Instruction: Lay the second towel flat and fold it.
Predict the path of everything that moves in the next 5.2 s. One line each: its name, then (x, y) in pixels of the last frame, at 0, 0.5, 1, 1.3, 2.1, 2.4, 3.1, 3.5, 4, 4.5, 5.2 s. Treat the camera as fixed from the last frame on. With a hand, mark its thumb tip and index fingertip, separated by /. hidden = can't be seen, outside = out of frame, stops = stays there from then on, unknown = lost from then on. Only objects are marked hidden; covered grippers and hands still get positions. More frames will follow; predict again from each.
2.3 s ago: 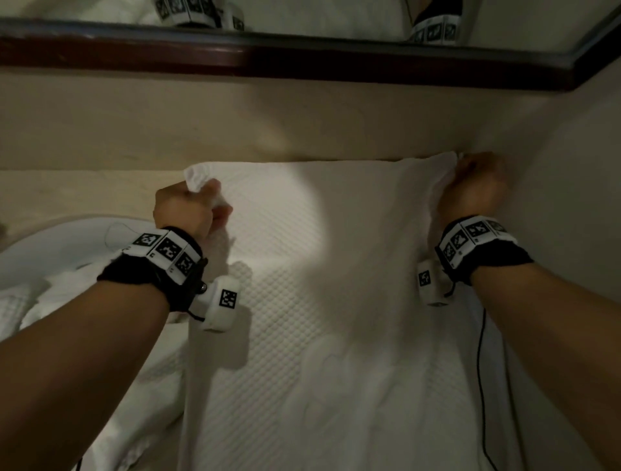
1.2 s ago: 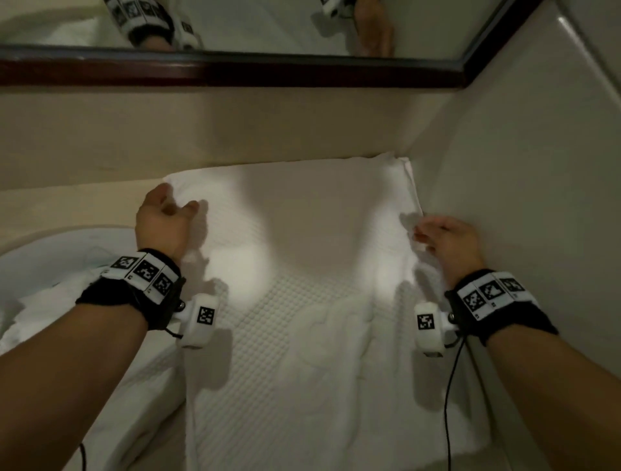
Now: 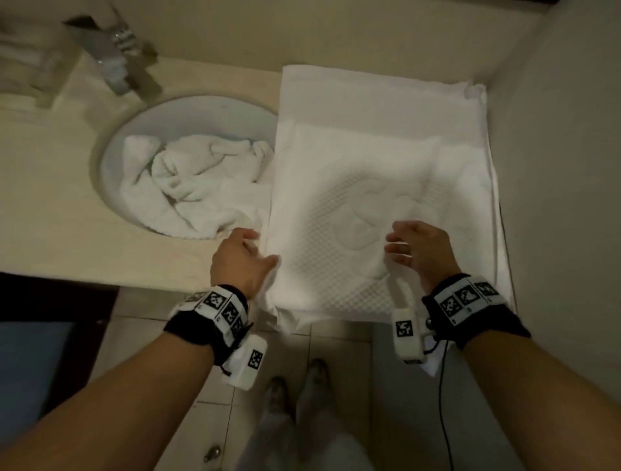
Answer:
white waffle-textured towel: (383, 214) (378, 215) (376, 218) (373, 218) (360, 218) (360, 218) (375, 177) (381, 183) (415, 207) (424, 238) (437, 247)
left hand: (279, 255)/(259, 239) (277, 304)/(251, 290) (263, 301)/(255, 288) (241, 298)/(258, 289) (195, 237)/(204, 240) (191, 218)/(201, 221) (284, 159)/(271, 161) (301, 160)/(291, 162) (397, 152)/(399, 150) (453, 161)/(446, 164) (490, 169)/(475, 180)
right hand: (391, 222)/(390, 229) (369, 260)/(368, 265) (350, 265)/(355, 268) (350, 263)/(354, 267) (364, 186)/(363, 191) (289, 117)/(294, 119) (288, 93)/(270, 90) (307, 83)/(300, 85) (384, 55)/(399, 71) (475, 89)/(459, 87) (484, 102)/(477, 99)

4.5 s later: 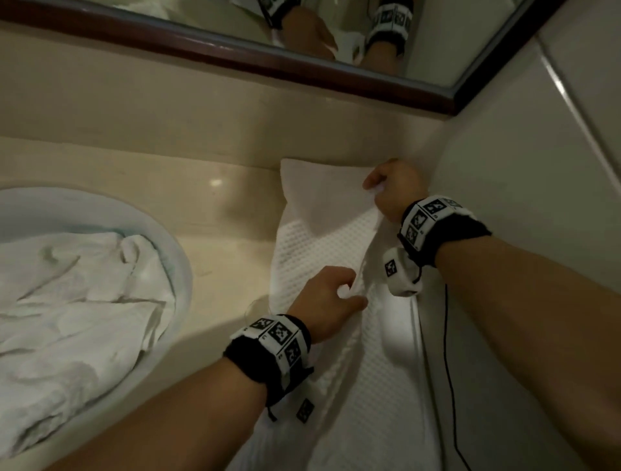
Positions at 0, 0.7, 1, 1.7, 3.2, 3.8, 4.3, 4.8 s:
white waffle-textured towel: (344, 354) (361, 356) (362, 355) (357, 362) (344, 390) (351, 374) (355, 358) (371, 358)
left hand: (364, 294)/(358, 288) (406, 293)/(392, 300) (397, 288)/(399, 292) (383, 301)/(389, 299) outside outside (382, 462)/(392, 461) (408, 440)/(433, 433)
right hand: (384, 192)/(367, 187) (395, 202)/(388, 195) (388, 206)/(389, 208) (374, 212)/(384, 218) (391, 449)/(381, 421) outside/(410, 468) outside outside

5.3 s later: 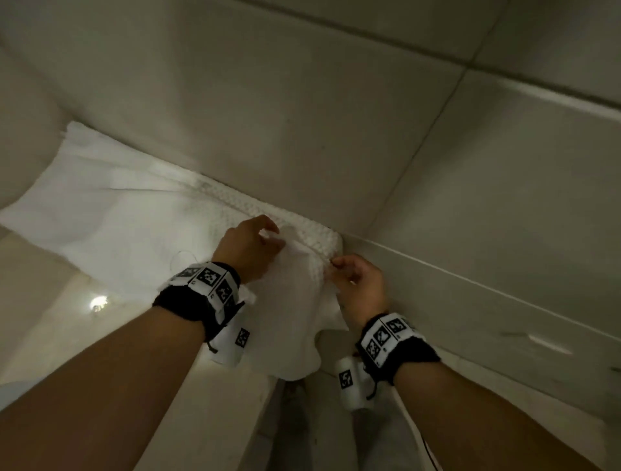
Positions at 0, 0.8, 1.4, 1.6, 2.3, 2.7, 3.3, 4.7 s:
white waffle-textured towel: (194, 233) (187, 231) (191, 228) (185, 223) (193, 247) (218, 252) (210, 284) (213, 303)
left hand: (280, 235)/(281, 235) (281, 227)/(277, 231) (285, 216)/(286, 214) (269, 205)/(272, 204) (185, 266)/(188, 265) (223, 310)/(214, 325) (227, 381)/(230, 377) (50, 282)/(43, 284)
right hand: (326, 266)/(329, 263) (337, 271)/(335, 271) (355, 256)/(351, 260) (355, 252)/(353, 256) (318, 245)/(323, 250) (317, 251)/(324, 255) (298, 292)/(321, 268) (123, 212)/(123, 193)

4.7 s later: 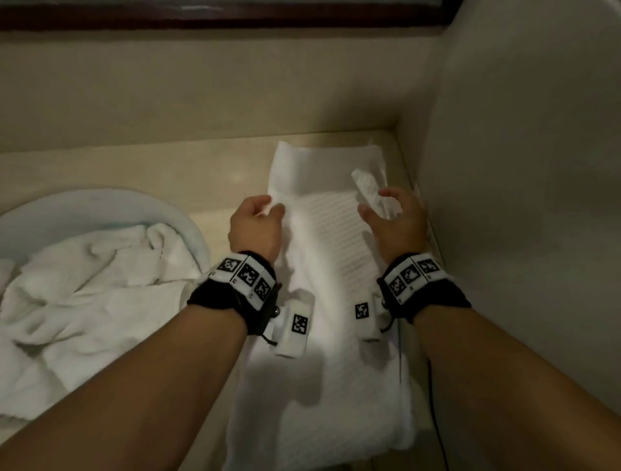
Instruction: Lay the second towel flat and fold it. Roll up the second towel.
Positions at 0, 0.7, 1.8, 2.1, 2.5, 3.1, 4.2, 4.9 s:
white waffle-textured towel: (325, 320) (322, 317) (308, 307) (308, 307) (308, 307) (315, 315) (308, 377) (303, 396)
left hand: (280, 204)/(273, 198) (277, 150)/(278, 146) (206, 214)/(196, 207) (203, 356)/(201, 345) (222, 470)/outside outside/(270, 452) outside outside
right hand: (362, 208)/(377, 197) (371, 155)/(373, 160) (339, 201)/(364, 196) (370, 363)/(387, 350) (398, 442)/(414, 445) (369, 455)/(373, 430) outside outside

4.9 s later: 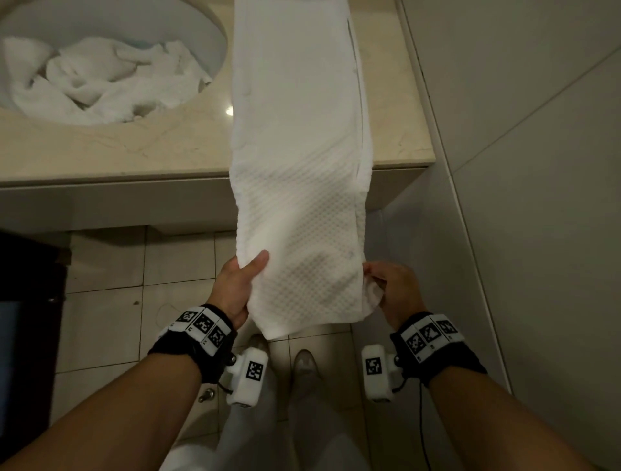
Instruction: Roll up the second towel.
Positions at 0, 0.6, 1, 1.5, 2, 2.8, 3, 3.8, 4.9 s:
white waffle-textured towel: (301, 151) (304, 144) (304, 148) (303, 152) (307, 158) (307, 147) (309, 143) stops
left hand: (266, 255)/(274, 251) (269, 255)/(277, 250) (271, 258)/(275, 252) (266, 259)/(271, 252) (276, 293)/(292, 277) (302, 319)/(270, 266) (293, 322)/(287, 301) (264, 295)/(275, 274) (248, 291)/(273, 282)
right hand: (366, 269)/(355, 274) (377, 271)/(382, 287) (352, 281)/(362, 270) (366, 277)/(372, 295) (396, 271)/(378, 277) (398, 255)/(378, 250) (397, 250)/(376, 248) (409, 237)/(388, 232) (406, 249)/(409, 244)

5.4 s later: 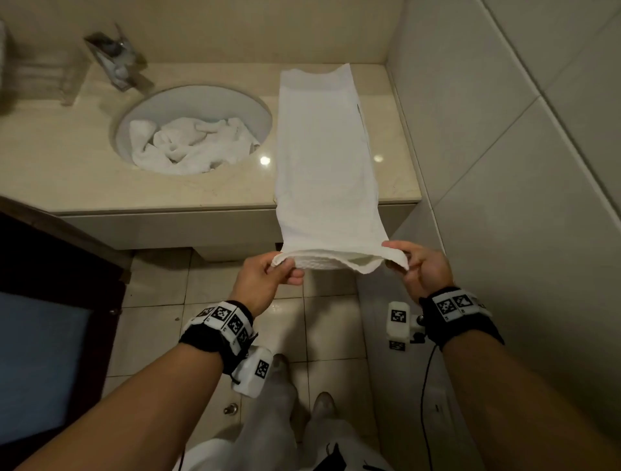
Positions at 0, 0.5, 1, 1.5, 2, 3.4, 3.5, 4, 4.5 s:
white waffle-textured towel: (327, 175) (325, 167) (315, 162) (314, 157) (315, 157) (318, 139) (318, 138) (319, 135) (321, 131)
left hand: (290, 261)/(297, 262) (279, 228)/(289, 234) (269, 223)/(280, 227) (292, 241)/(286, 233) (283, 218)/(292, 204) (295, 186)/(290, 180) (294, 189)/(290, 176) (289, 166)/(283, 170) (297, 175)/(290, 158)
right hand: (402, 267)/(386, 248) (394, 230)/(387, 236) (396, 238)/(385, 235) (371, 241)/(370, 225) (380, 233)/(377, 234) (360, 201)/(361, 191) (360, 189)/(361, 188) (367, 171)/(364, 173) (364, 173)/(366, 169)

